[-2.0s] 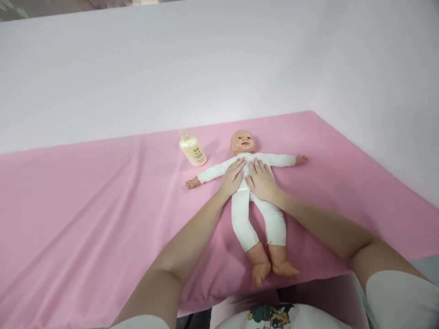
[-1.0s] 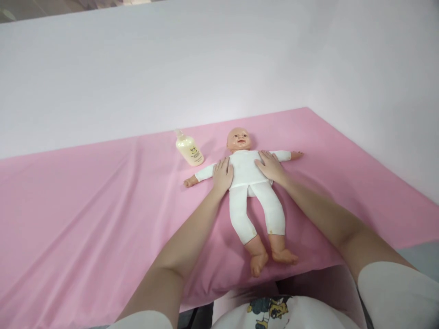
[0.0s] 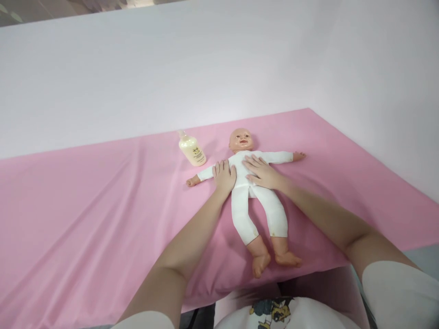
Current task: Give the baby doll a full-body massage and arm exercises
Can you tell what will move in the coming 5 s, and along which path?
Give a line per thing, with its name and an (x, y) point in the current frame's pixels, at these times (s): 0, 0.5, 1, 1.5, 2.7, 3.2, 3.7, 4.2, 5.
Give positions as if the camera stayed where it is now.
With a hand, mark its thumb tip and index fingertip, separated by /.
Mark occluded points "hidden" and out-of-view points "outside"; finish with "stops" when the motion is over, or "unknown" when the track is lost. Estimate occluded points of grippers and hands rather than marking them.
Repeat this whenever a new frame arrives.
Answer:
left hand: (233, 166)/(228, 160) (232, 167)/(228, 160) (245, 172)/(250, 160) (246, 170)/(251, 180) (241, 168)/(244, 162) (242, 170)/(247, 160) (239, 166)/(241, 159) (249, 179)/(254, 180) (240, 167)/(244, 159)
right hand: (246, 177)/(241, 162) (244, 179)/(243, 189) unknown

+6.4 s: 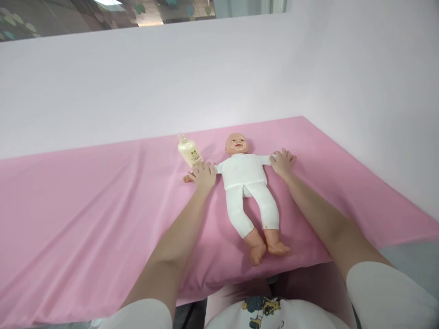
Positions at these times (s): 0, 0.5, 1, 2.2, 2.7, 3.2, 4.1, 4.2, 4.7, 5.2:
left hand: (211, 167)/(210, 163) (191, 166)/(180, 161) unknown
right hand: (272, 157)/(273, 155) (277, 154)/(281, 148) (279, 150)/(293, 145) (266, 151)/(276, 138) (264, 153)/(275, 137) unknown

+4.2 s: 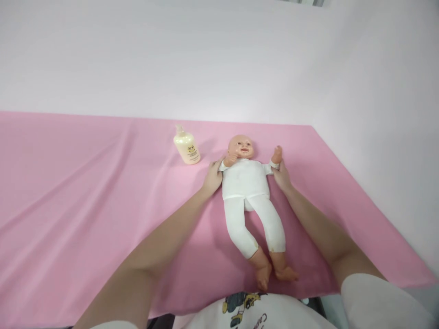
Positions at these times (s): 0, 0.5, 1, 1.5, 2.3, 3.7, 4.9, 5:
left hand: (220, 170)/(225, 157) (223, 171)/(228, 158) (222, 166)/(214, 155) (219, 173)/(229, 159) (220, 167)/(219, 154) (218, 166)/(216, 154) (223, 169)/(225, 160) (224, 171)/(228, 161)
right hand: (270, 165)/(275, 151) (264, 170)/(262, 159) (266, 164)/(275, 155) (264, 168)/(259, 161) (271, 163)/(276, 151) (268, 163)/(272, 154) (264, 168)/(259, 161) (264, 168)/(259, 161)

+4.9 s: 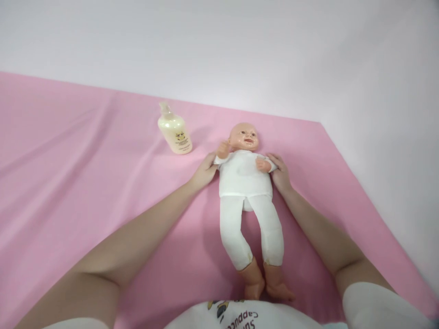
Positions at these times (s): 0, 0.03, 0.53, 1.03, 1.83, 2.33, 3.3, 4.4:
left hand: (220, 163)/(224, 152) (221, 164)/(226, 153) (221, 161)/(217, 150) (216, 156)/(205, 143) (218, 159)/(211, 147) (218, 160)/(213, 147) (218, 156)/(213, 153) (215, 163)/(218, 147)
right hand: (268, 165)/(263, 156) (268, 165)/(263, 156) (272, 162)/(271, 153) (272, 161)/(276, 146) (271, 162)/(271, 157) (269, 164)/(269, 153) (273, 159)/(274, 155) (273, 162)/(273, 151)

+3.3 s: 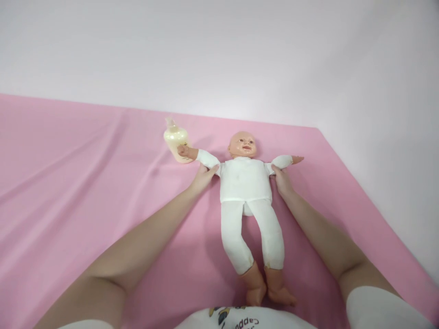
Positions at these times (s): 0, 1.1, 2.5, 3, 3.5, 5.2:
left hand: (219, 164)/(215, 161) (216, 170)/(219, 156) (216, 163)/(210, 156) (217, 168)/(216, 156) (216, 175)/(227, 159) (212, 161)/(209, 156)
right hand: (271, 165)/(272, 161) (272, 167)/(271, 157) (273, 165)/(276, 157) (269, 167)/(271, 159) (267, 175)/(259, 162) (276, 164)/(279, 156)

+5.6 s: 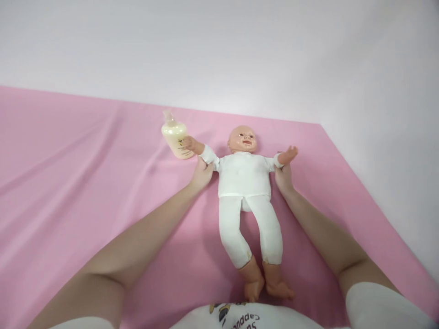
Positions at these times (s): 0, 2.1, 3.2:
left hand: (213, 162)/(213, 154) (217, 161)/(216, 146) (215, 160)/(204, 144)

